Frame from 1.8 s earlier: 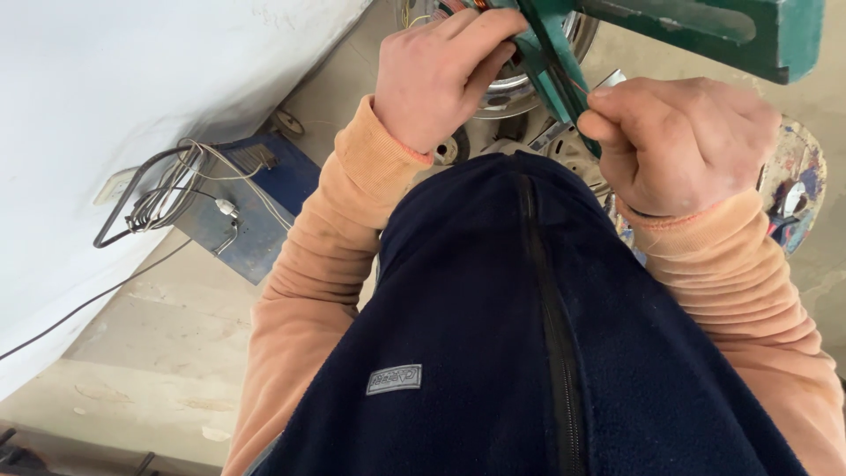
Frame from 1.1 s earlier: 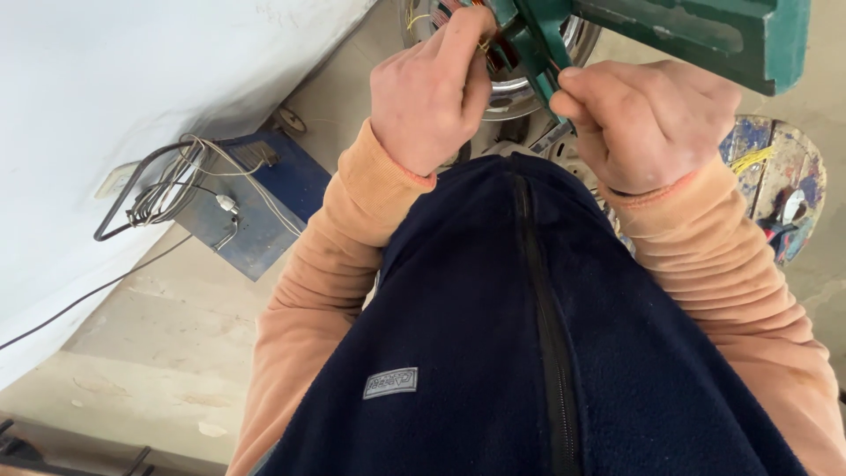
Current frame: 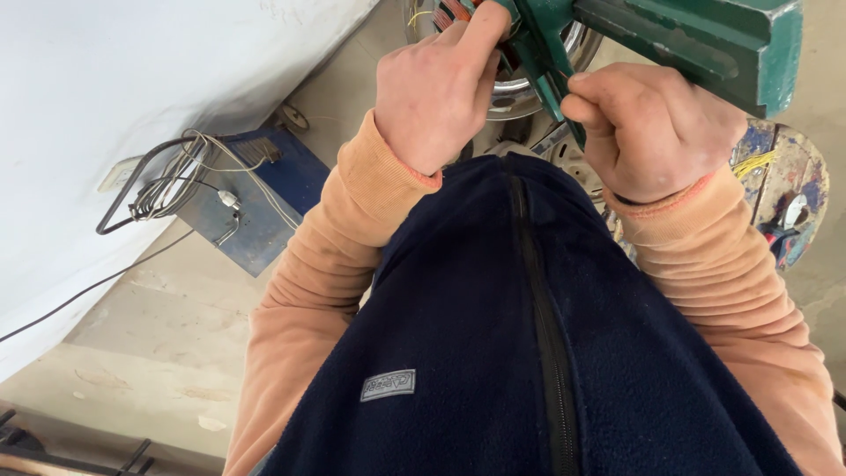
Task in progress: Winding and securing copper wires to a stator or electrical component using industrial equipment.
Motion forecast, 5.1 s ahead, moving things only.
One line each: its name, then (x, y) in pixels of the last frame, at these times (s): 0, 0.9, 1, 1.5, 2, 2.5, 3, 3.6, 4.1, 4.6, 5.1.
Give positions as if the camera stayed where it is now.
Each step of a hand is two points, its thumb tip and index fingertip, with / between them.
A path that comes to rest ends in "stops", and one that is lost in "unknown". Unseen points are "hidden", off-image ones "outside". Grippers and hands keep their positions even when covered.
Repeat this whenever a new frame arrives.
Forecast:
green coil winding frame with copper coils: (555, 26) (548, 25) (545, 29) (566, 44) (554, 49) (506, 88) (462, 102) (472, 95) stops
yellow tying string: hidden hidden hidden hidden hidden hidden hidden (444, 122) (462, 124) (460, 142) (459, 133)
left hand: (491, 54)/(499, 26) (493, 57)/(496, 46) (490, 59)/(492, 52) (492, 75)/(489, 70) (461, 58)/(464, 52) (453, 70)/(449, 66) (449, 89)/(449, 81) (400, 145)/(394, 142) (415, 147)/(432, 151) (472, 143)/(474, 122) (459, 134)/(466, 127)
right hand: (585, 99)/(587, 88) (579, 115)/(593, 101) (588, 130)/(614, 121) (791, 194)/(778, 196) (748, 205)/(745, 207) (601, 149)/(613, 153) (481, 100)/(466, 98) (502, 94)/(505, 105) (495, 106)/(500, 115) (465, 144)/(473, 148) (471, 124)/(475, 126)

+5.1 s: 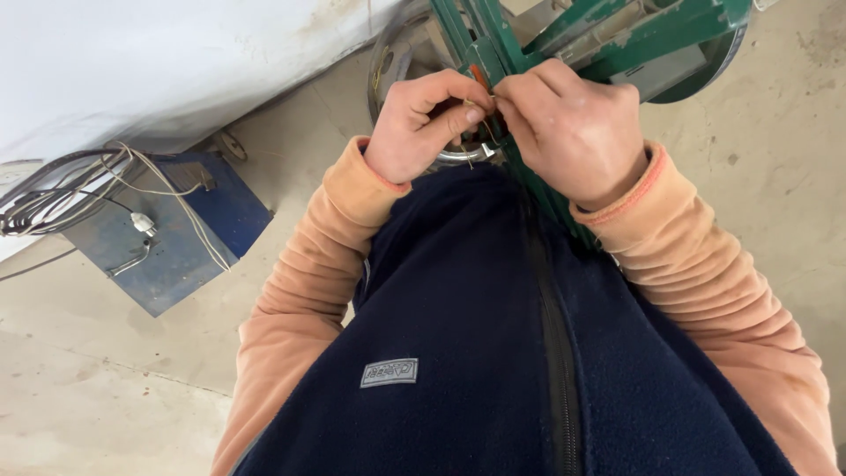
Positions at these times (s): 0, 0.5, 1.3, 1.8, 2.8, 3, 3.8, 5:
yellow tying string: (484, 108) (491, 105) (494, 96) (507, 84) (489, 95) (482, 84) (518, 88) (495, 91)
left hand: (479, 114)/(487, 107) (478, 101)/(490, 89) (481, 108)/(496, 100) (458, 110)/(467, 100) (522, 146)/(531, 135) (510, 140)/(521, 129) (508, 105)/(513, 57) (484, 106)/(492, 97)
right hand: (502, 96)/(507, 98) (502, 101)/(512, 91) (506, 98)/(513, 96) (551, 66)/(570, 91) (509, 15)/(515, 16) (508, 37)/(519, 37) (553, 108)/(561, 116) (503, 93)/(524, 102)

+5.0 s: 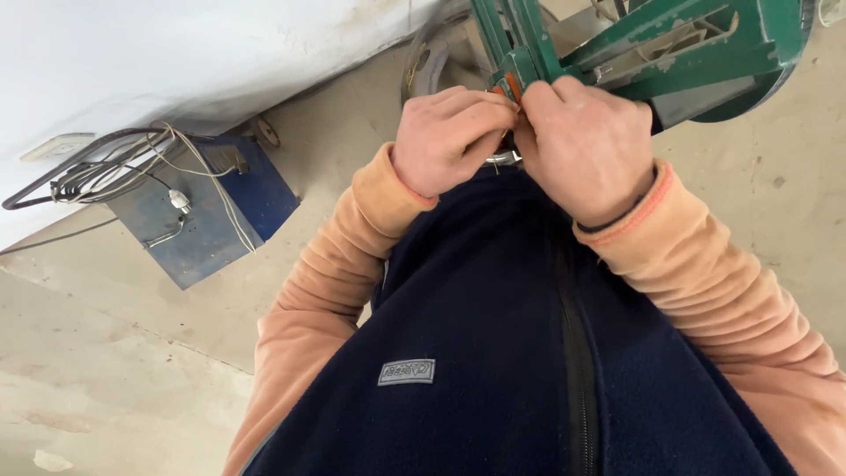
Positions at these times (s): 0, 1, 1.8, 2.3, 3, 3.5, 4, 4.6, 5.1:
green coil winding frame with copper coils: (549, 69) (549, 69) (549, 69) (595, 106) (506, 125) (497, 114) (542, 129) (469, 82) (481, 95)
red and blue handled cutting pliers: (714, 313) (714, 313) (714, 313) (714, 313) (714, 313) (714, 313) (733, 274) (740, 260) (777, 236)
yellow tying string: (513, 106) (475, 98) (531, 92) (551, 136) hidden hidden hidden hidden hidden
left hand: (502, 120)/(510, 113) (509, 154)/(527, 138) (516, 135)/(529, 121) (531, 137)/(516, 91) (489, 147)/(460, 108) (468, 159)/(449, 119) (461, 103)/(469, 113) (472, 120)/(487, 129) (482, 135)/(491, 140)
right hand: (521, 108)/(542, 118) (514, 59)/(527, 58) (577, 136)/(585, 122) (604, 201)/(616, 148) (572, 179)/(547, 171) (559, 161)/(536, 160) (593, 165)/(549, 161) (721, 273)/(757, 263) (746, 248)/(764, 241)

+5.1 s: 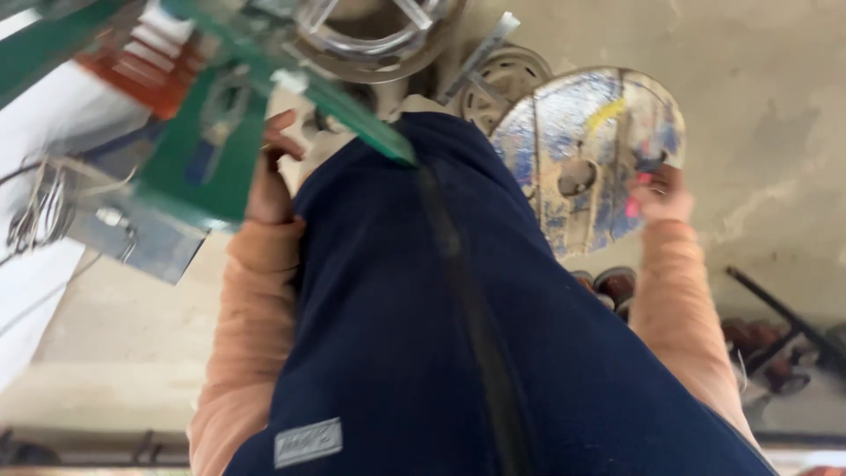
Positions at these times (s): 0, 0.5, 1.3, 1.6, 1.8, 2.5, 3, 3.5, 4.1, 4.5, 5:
green coil winding frame with copper coils: (231, 86) (259, 116) (183, 107) stops
red and blue handled cutting pliers: (644, 178) (416, 177) (286, 222) (314, 194) (299, 181) (228, 168) (225, 166) (223, 166) (222, 171) (201, 174) (220, 165)
bunch of yellow string ends: hidden (93, 235) (41, 240) (40, 224) (43, 211) (57, 189) (51, 188) (53, 192) (55, 195) (36, 203) (48, 203)
left hand: (248, 139)/(273, 135) (232, 156)/(275, 154) (192, 165)/(236, 180) (193, 166)/(240, 185) (200, 165)/(244, 183) (216, 158)/(252, 181) (216, 161)/(252, 184) (217, 159)/(250, 185) (218, 161)/(251, 187) (204, 162)/(241, 188) (210, 161)/(246, 191)
right hand: (636, 180)/(657, 168) (448, 195)/(442, 174) (343, 228)/(337, 212) (363, 188)/(361, 170) (356, 182)/(345, 164) (303, 183)/(282, 157) (300, 184)/(277, 159) (297, 182)/(292, 175) (300, 183)/(293, 176) (294, 182)/(262, 161) (300, 177)/(282, 162)

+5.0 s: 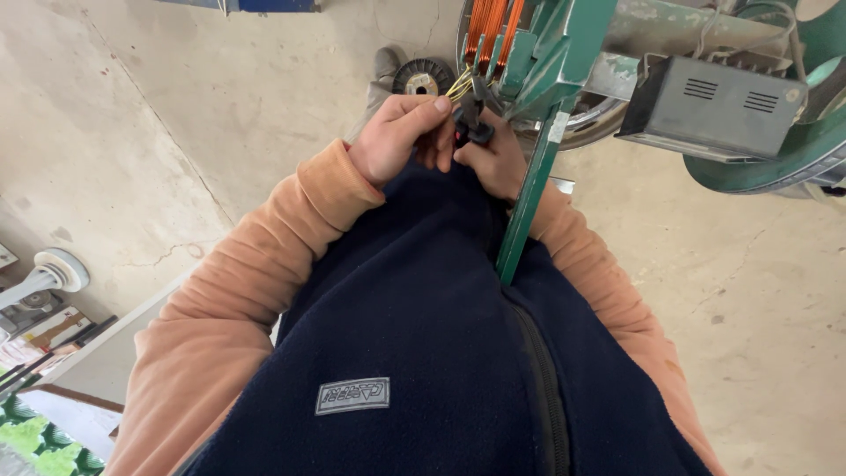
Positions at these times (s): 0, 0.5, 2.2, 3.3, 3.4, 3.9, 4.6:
green coil winding frame with copper coils: (553, 59) (553, 59) (553, 59) (568, 108) (543, 75) (663, 166) (663, 166)
red and blue handled cutting pliers: (475, 116) (468, 112) (580, 233) (567, 222) (560, 224) hidden hidden
bunch of yellow string ends: (459, 87) (456, 87) hidden (718, 151) stops
left hand: (441, 97)/(441, 142) (437, 92)/(434, 138) (584, 21)/(587, 14) (553, 199)/(579, 136) (529, 143)/(529, 92) (567, 218)/(583, 211) (533, 160)/(526, 100)
right hand: (461, 152)/(453, 128) (462, 154)/(454, 127) (572, 246)/(579, 225) (566, 240)/(570, 219) (562, 241)/(568, 225) (569, 232)/(578, 225) (579, 230)/(584, 223)

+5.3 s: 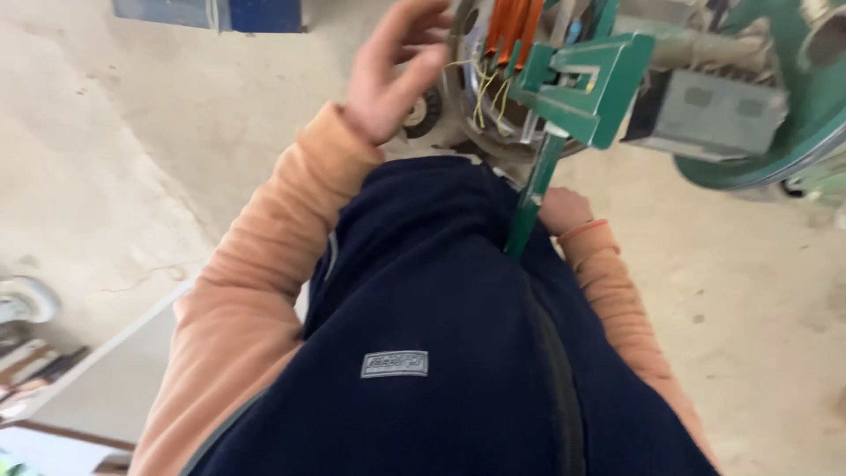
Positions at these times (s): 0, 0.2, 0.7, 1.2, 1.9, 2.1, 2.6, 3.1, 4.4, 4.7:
red and blue handled cutting pliers: (509, 182) (533, 180) (528, 173) (495, 112) (495, 107) (496, 103) (493, 94) (493, 92) (468, 97) (495, 142)
bunch of yellow string ends: (486, 90) (486, 90) (488, 56) (498, 44) (487, 46) (485, 45) (482, 33) (474, 38) (439, 56) (473, 122)
left hand: (439, 58)/(438, 1) (494, 102)/(471, 2) (481, 72)/(486, 85) (473, 74)/(478, 109) (470, 78)/(469, 114) (469, 77)/(470, 115) (463, 72)/(464, 109) (464, 72)/(467, 110) (447, 80)/(451, 118) (469, 141)/(465, 146)
right hand: (538, 201)/(542, 202) (538, 189)/(545, 184) (531, 185)/(542, 181) (485, 143)/(479, 113) (484, 142)/(475, 101) (484, 139)/(475, 108) (490, 132)/(473, 91) (485, 126)/(474, 97) (462, 123)/(454, 108) (501, 162)/(503, 141)

